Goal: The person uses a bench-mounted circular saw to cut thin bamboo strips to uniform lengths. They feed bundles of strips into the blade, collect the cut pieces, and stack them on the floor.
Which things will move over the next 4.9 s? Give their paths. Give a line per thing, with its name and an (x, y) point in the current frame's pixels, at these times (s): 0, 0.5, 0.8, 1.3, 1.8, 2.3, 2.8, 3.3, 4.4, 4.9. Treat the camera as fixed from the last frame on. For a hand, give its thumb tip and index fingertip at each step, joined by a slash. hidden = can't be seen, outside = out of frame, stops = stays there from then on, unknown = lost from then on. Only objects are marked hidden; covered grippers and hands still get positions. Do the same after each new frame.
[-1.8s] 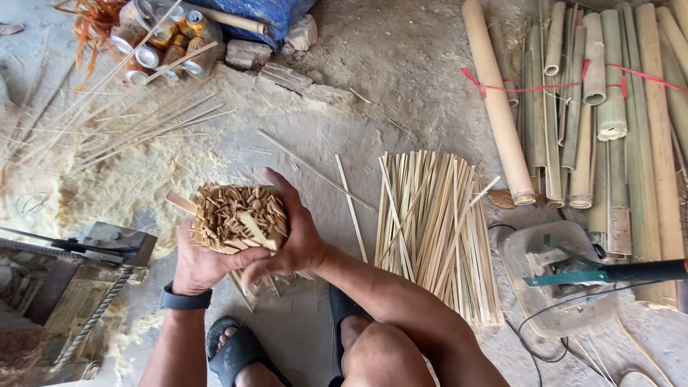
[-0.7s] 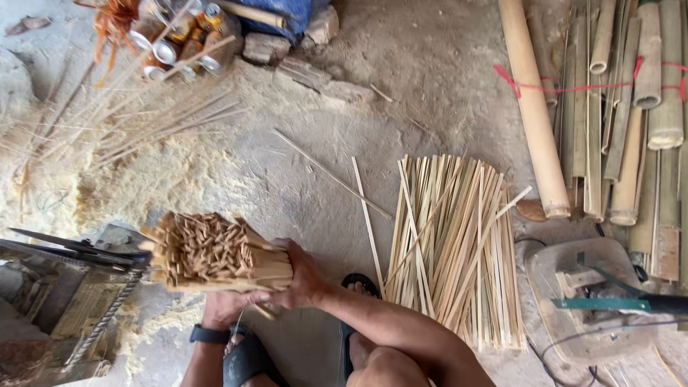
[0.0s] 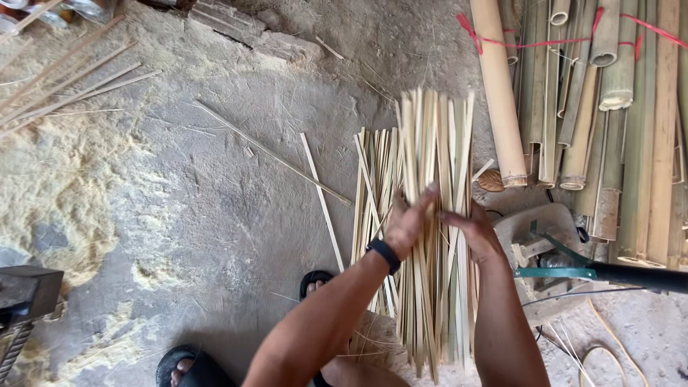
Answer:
large bundle of bamboo strips: (435, 231) (407, 229) hidden hidden hidden hidden hidden hidden hidden hidden
long greenish bamboo strip: (272, 153) (272, 153) (272, 153) (314, 168) hidden hidden hidden hidden hidden hidden
pale bamboo strip: (323, 202) (323, 202) (323, 202) (321, 198) (353, 173) (359, 185) hidden hidden hidden hidden
small bundle of bamboo strips: hidden hidden hidden hidden hidden (437, 219) (453, 223) (398, 246) (258, 328) (164, 364)
left hand: (434, 187)/(402, 188) (366, 214)/(358, 216) (313, 176)/(300, 190) (325, 204)/(322, 204) (366, 234)/(351, 232) (402, 275)/(357, 240) (395, 271)/(364, 249) (359, 252)/(345, 211) outside/(264, 351) outside/(70, 364)
right hand: (436, 214)/(448, 189) (423, 215)/(472, 207) (351, 245)/(372, 216) (357, 248)/(363, 236) (378, 233)/(413, 215) (418, 224)/(455, 232) (448, 227)/(458, 231) (410, 302)/(414, 267) (248, 347)/(241, 295) (246, 365)/(247, 334)

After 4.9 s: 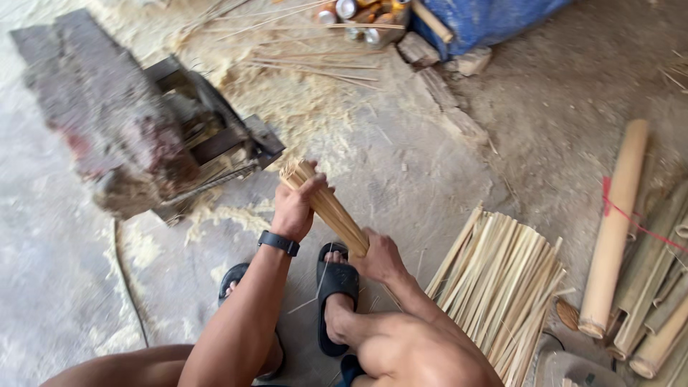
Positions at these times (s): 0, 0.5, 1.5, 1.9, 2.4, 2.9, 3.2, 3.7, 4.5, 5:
small bundle of bamboo strips: (328, 210) (315, 234) (299, 221) (299, 215) (297, 217) (296, 212) (292, 212) stops
thin tan bamboo strip: hidden hidden (281, 152) (307, 161) (309, 144) stops
thin pale bamboo strip: hidden hidden hidden hidden (290, 176) (303, 172) (328, 184) stops
left hand: (323, 180)/(319, 168) (291, 187)/(289, 186) (269, 178)/(271, 176) (270, 172)/(270, 173) (266, 178)/(268, 174) (264, 170)/(265, 171) (263, 171)/(263, 168) (262, 168)/(265, 169) (265, 177)/(266, 173) (262, 169)/(262, 170)
right hand: (349, 252)/(357, 238) (311, 215)/(314, 209) (273, 162)/(272, 155) (300, 177)/(304, 171) (273, 166)/(273, 161) (293, 170)/(292, 163) (284, 176)/(282, 172) (281, 165)/(281, 161) (275, 172)/(275, 172) (289, 177)/(291, 169)

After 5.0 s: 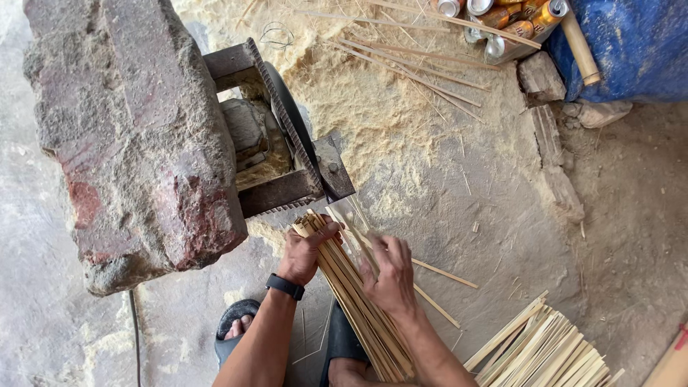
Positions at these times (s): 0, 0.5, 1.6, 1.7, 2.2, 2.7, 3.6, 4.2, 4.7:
right hand: (364, 251)/(367, 238) (338, 220)/(337, 213) (357, 237)/(354, 229) (347, 227)/(344, 225) (354, 233)/(355, 232) (346, 225)/(346, 218) (341, 221)/(341, 212) (356, 241)/(354, 234) (353, 233)/(352, 226)

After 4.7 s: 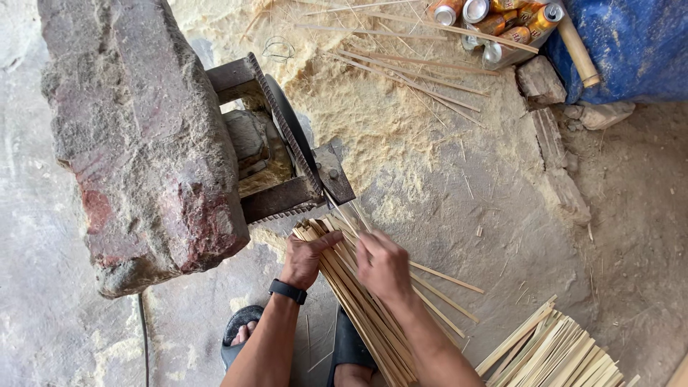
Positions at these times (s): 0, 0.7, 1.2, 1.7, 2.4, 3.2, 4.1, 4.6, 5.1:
right hand: (359, 239)/(358, 232) (351, 233)/(349, 231) (363, 254)/(365, 254) (367, 260)/(364, 255) (364, 240)/(362, 245) (360, 247)/(360, 236) (367, 255)/(365, 245) (361, 243)/(360, 236) (347, 226)/(345, 226)

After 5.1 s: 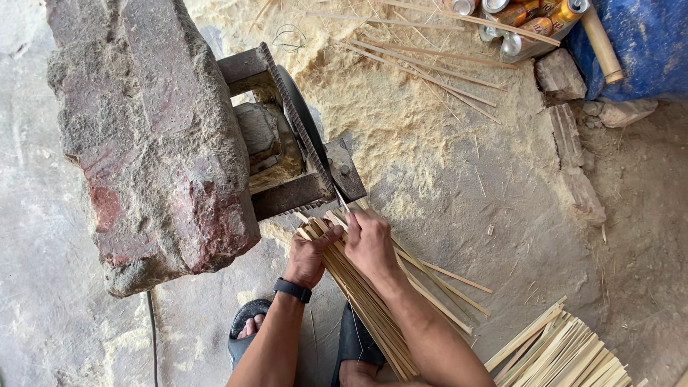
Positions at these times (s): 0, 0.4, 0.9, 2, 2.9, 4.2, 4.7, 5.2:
right hand: (354, 221)/(352, 222) (363, 242)/(361, 236) (367, 235)/(367, 229) (364, 251)/(365, 238) (360, 259)/(359, 255) (361, 241)/(360, 236) (363, 242)/(366, 233) (353, 227)/(353, 220)

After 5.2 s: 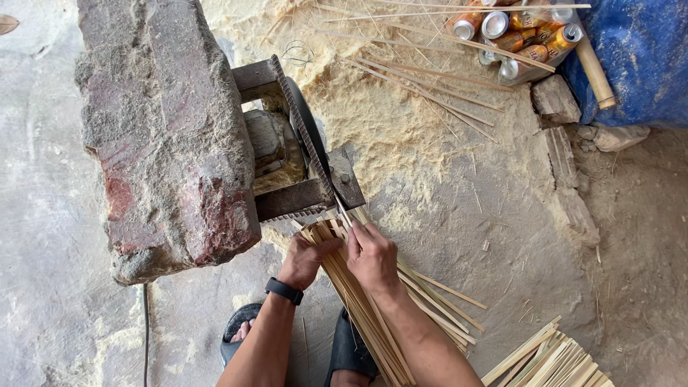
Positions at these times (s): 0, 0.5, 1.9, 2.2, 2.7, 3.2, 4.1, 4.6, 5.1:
right hand: (351, 231)/(352, 224) (361, 259)/(363, 250) (351, 228)/(350, 226) (361, 264)/(362, 255) (361, 249)/(356, 253) (348, 229)/(347, 243) (349, 231)/(347, 228) (363, 265)/(366, 254) (345, 228)/(345, 221)

